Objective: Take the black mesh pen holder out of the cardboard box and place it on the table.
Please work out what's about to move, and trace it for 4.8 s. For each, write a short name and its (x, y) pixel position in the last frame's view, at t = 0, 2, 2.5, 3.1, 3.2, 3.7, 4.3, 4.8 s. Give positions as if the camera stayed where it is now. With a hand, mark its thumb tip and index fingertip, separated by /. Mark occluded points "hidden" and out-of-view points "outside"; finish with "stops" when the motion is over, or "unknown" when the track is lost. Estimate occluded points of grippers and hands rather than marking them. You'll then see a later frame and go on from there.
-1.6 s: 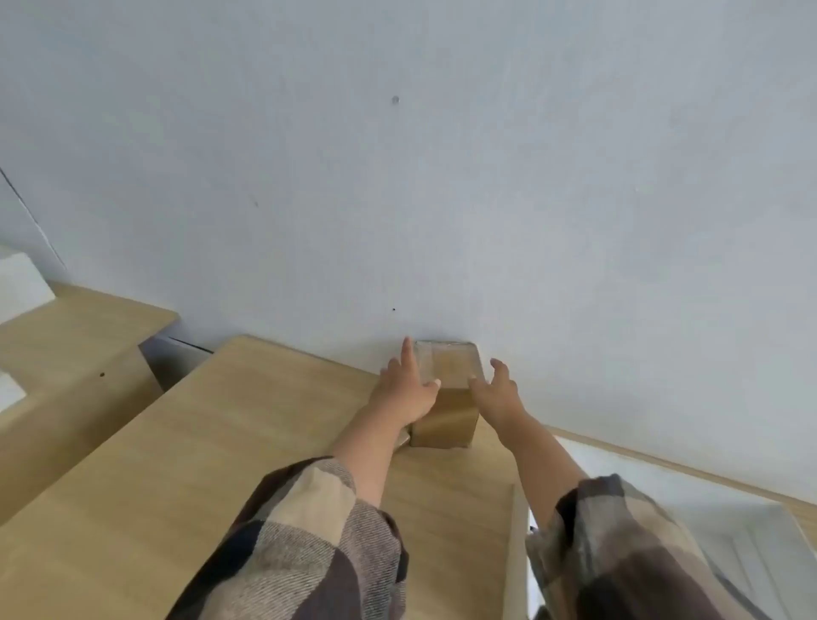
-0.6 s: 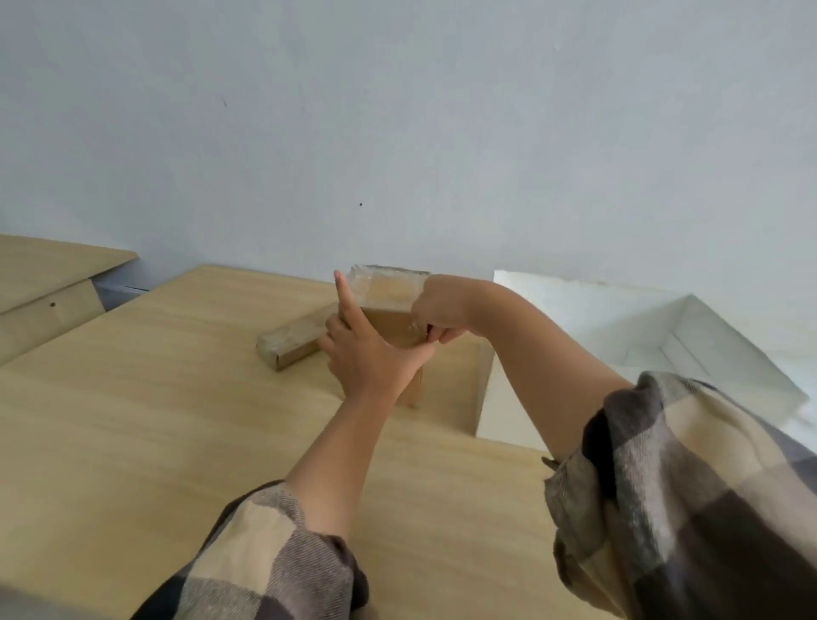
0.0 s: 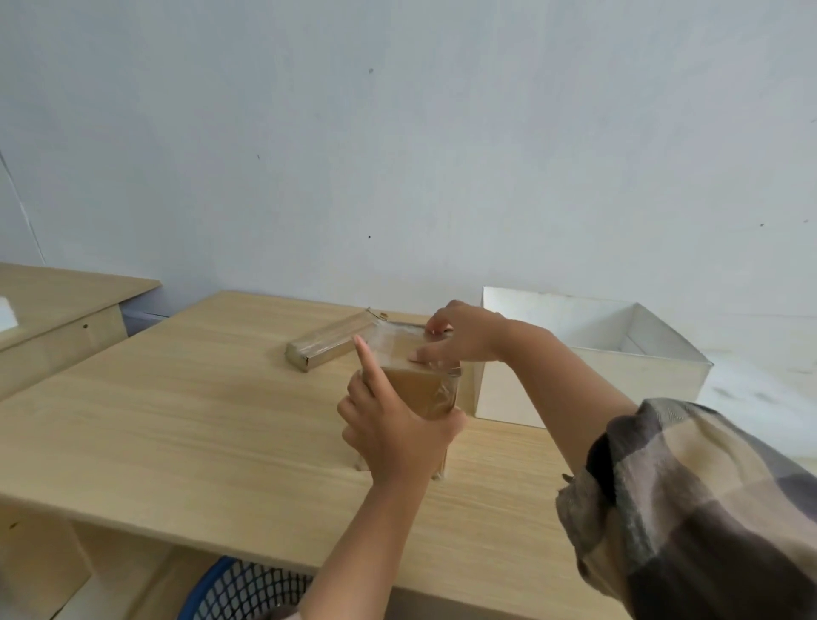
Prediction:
tall brown cardboard box: (408, 390) (431, 399) (446, 393) (431, 396) (431, 397) (429, 394) (430, 397) (432, 375)
left hand: (459, 413)/(353, 339) (367, 409)/(344, 385) (432, 339)/(438, 342) (412, 333)/(416, 333) (413, 336)/(421, 334) (418, 349)/(425, 321) (407, 338)/(426, 355) (422, 318)/(424, 287)
right hand: (407, 354)/(429, 340) (434, 346)/(437, 338) (453, 350)/(453, 346) (455, 333)/(460, 338) (458, 335)/(466, 331) (452, 328)/(453, 327) (450, 334)/(448, 334) (462, 314)/(473, 322)

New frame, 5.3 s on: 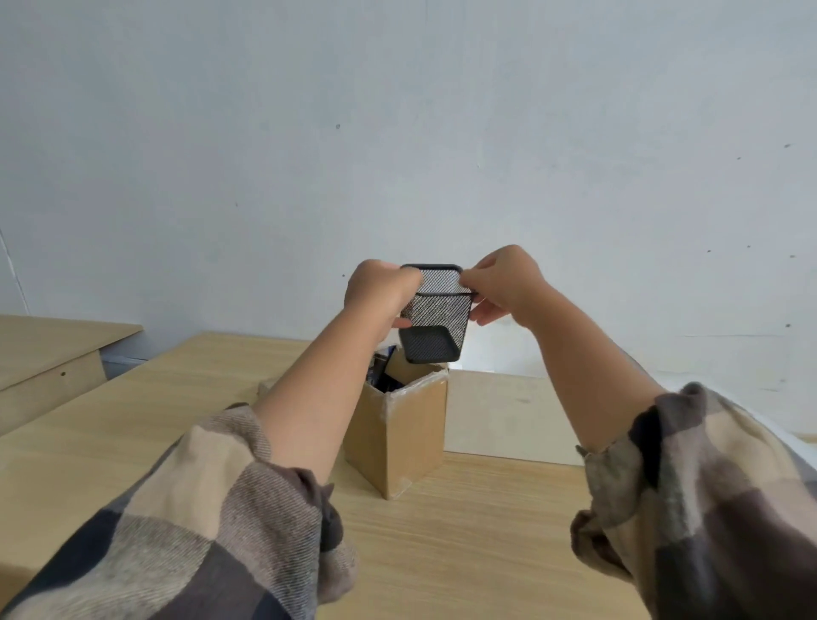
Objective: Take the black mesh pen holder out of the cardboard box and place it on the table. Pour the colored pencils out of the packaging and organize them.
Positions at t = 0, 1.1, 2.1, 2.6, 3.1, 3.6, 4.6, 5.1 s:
long flat cardboard pencil package: (268, 387) (268, 387) (312, 368) (263, 416) (294, 488) (424, 456) (405, 362) (363, 386)
black mesh pen holder: (435, 313) (551, 470) stops
bunch of blue and yellow pencils: hidden hidden hidden hidden hidden hidden (448, 457) (446, 484)
bunch of yellow and pink pencils: hidden hidden hidden hidden hidden hidden (447, 441) (434, 468)
bunch of blue and yellow pencils: hidden hidden hidden hidden hidden hidden (448, 434) (435, 457)
left hand: (414, 280)/(420, 281) (430, 410)/(395, 367) (304, 382)/(291, 356) (220, 438)/(221, 397) (216, 520)/(269, 448) (376, 445)/(409, 389) (344, 338)/(392, 296) (288, 363)/(346, 316)
right hand: (464, 282)/(465, 293) (469, 393)/(471, 379) (320, 438)/(316, 416) (313, 463)/(306, 453) (370, 486)/(365, 486) (491, 477)/(479, 467) (444, 479)/(466, 425) (453, 488)/(456, 453)

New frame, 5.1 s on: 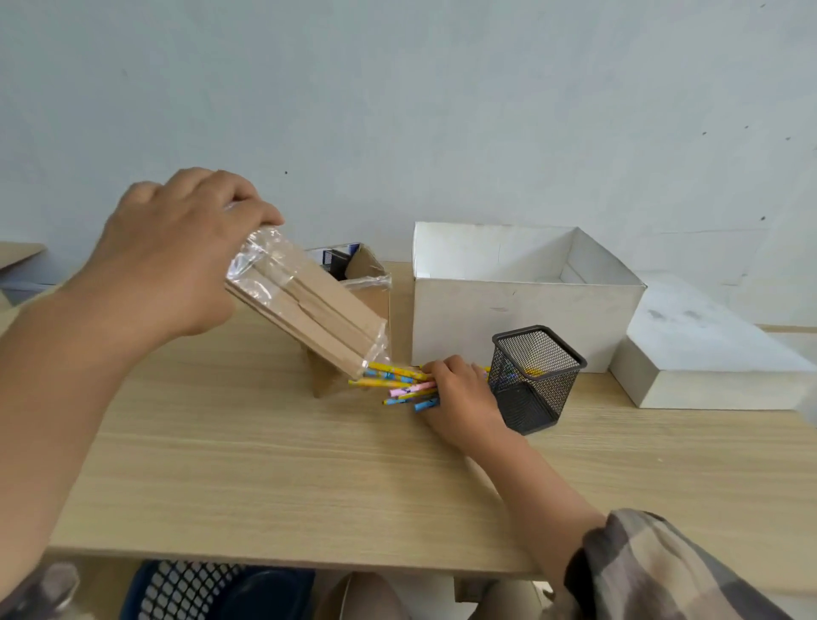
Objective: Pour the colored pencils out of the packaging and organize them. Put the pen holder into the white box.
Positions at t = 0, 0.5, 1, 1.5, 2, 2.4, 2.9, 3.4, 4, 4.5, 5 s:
tall brown cardboard box: (360, 291) (360, 291) (339, 318) (316, 280) (309, 245) stops
long flat cardboard pencil package: (309, 302) (249, 353) (143, 376) (238, 309) (249, 273) stops
black mesh pen holder: (535, 380) (535, 380) (535, 380) (535, 380) (535, 380) (535, 380) (535, 380) (535, 380) (614, 251) (540, 233) (539, 285)
bunch of blue and yellow pencils: (415, 399) (396, 411) (399, 417) stops
bunch of yellow and pink pencils: (402, 384) (392, 394) (373, 405) stops
bunch of blue and yellow pencils: (402, 372) (414, 376) (466, 372) stops
left hand: (201, 277)/(276, 212) (140, 369)/(204, 293) (83, 453)/(60, 381) (240, 341)/(207, 313) (257, 289)/(229, 277) (239, 276)/(197, 272) (334, 251)/(308, 231) (518, 372)/(504, 364) (591, 235)/(584, 202) (528, 196)/(546, 218) (547, 252)/(561, 261)
right hand: (423, 403)/(425, 368) (416, 400)/(406, 355) (352, 350)/(388, 264) (320, 282)/(324, 239) (308, 246)/(313, 211) (325, 252)/(315, 195) (345, 231)/(355, 206) (585, 312)/(586, 318) (706, 201)/(644, 219) (563, 191)/(546, 222) (534, 242)/(528, 277)

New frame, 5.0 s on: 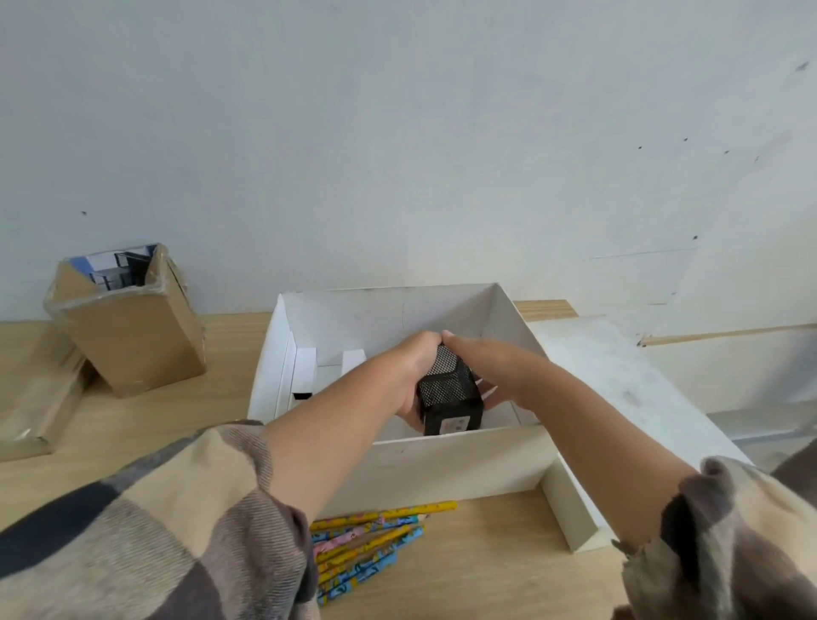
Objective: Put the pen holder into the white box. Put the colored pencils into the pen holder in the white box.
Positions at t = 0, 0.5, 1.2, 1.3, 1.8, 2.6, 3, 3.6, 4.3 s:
black mesh pen holder: (447, 390) (429, 381) stops
bunch of blue and yellow pencils: (364, 569) (364, 569) (280, 616) (285, 617) outside outside (405, 613) (372, 604) (362, 446)
left hand: (454, 347)/(470, 372) (427, 276)/(398, 256) (199, 609)/(191, 596) outside/(177, 609) outside (250, 606)/(249, 604) (312, 598)/(318, 573) (309, 594)/(318, 581) (360, 443)/(367, 420)
right hand: (438, 330)/(435, 367) (433, 283)/(433, 296) (306, 616)/(297, 591) (304, 616)/(300, 590) outside outside (387, 606)/(389, 580) (371, 586)/(374, 573) (349, 469)/(348, 459)

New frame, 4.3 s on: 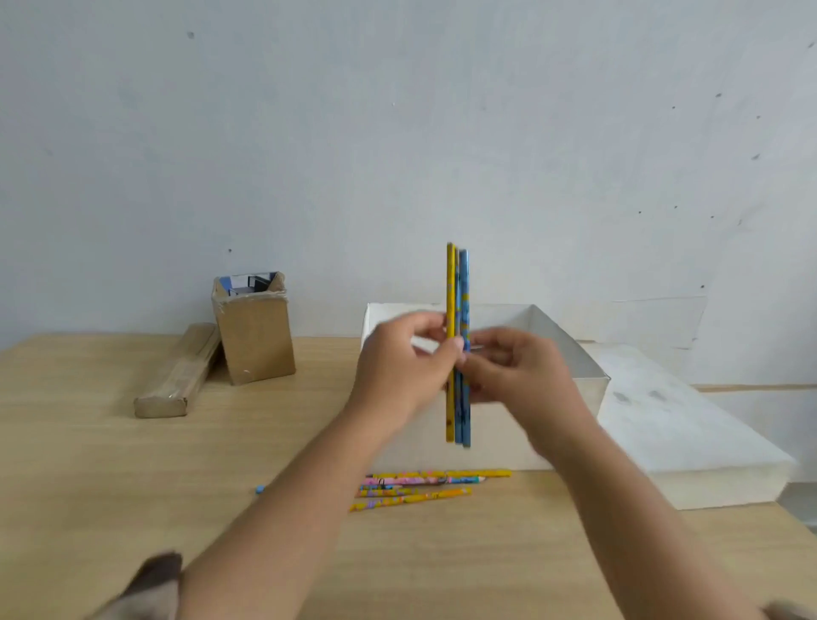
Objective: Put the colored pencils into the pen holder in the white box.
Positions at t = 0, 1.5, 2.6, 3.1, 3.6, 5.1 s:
bunch of blue and yellow pencils: (458, 345) (439, 374) stops
bunch of yellow and pink pencils: (408, 492) (408, 492) (288, 523) (348, 521) (448, 520) (457, 328)
left hand: (459, 339)/(464, 322) (366, 392)/(360, 356) (267, 471)/(283, 469) (344, 458)/(348, 479) (365, 497)/(380, 488) (452, 333)/(459, 335)
right hand: (452, 355)/(452, 346) (382, 413)/(372, 421) (340, 496)/(344, 478) (352, 509)/(355, 504) (444, 506)/(438, 496) (459, 334)/(459, 329)

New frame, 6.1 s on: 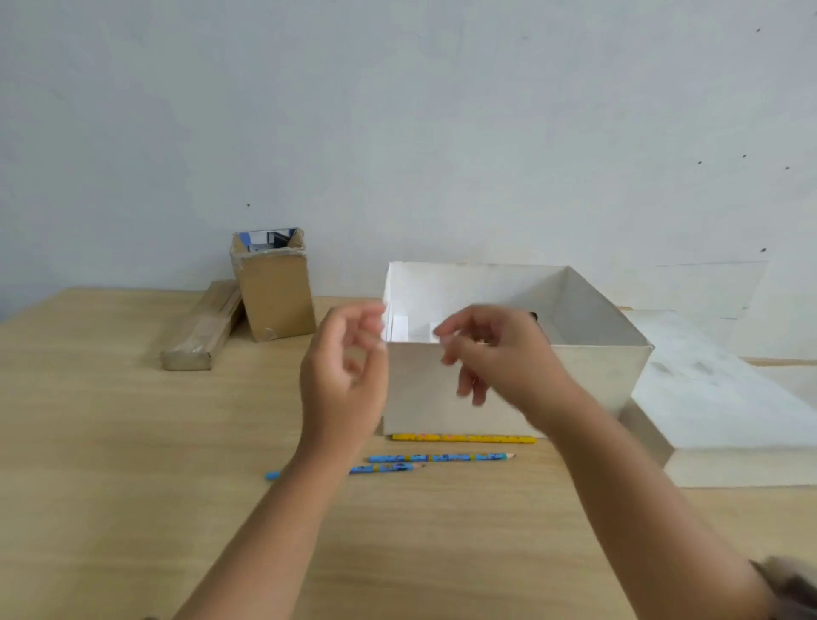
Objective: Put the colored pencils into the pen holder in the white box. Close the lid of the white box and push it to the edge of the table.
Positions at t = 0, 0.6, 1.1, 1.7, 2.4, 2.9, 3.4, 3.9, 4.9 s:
bunch of blue and yellow pencils: (428, 455) (379, 461) (496, 471) (506, 457) (499, 433) (492, 392) (491, 275) (472, 335) (487, 338)
left hand: (378, 340)/(389, 309) (345, 469)/(365, 464) (430, 452)/(439, 437) (472, 449)/(493, 428) (450, 401)/(455, 394) (478, 402)/(485, 360) (491, 269)/(501, 262) (481, 321)/(460, 322) (693, 446)/(630, 398)
right hand: (448, 339)/(438, 341) (379, 467)/(401, 441) (519, 419)/(505, 430) (523, 416)/(515, 428) (503, 391)/(504, 399) (478, 383)/(485, 372) (486, 255)/(485, 262) (481, 318)/(484, 323) (791, 404)/outside

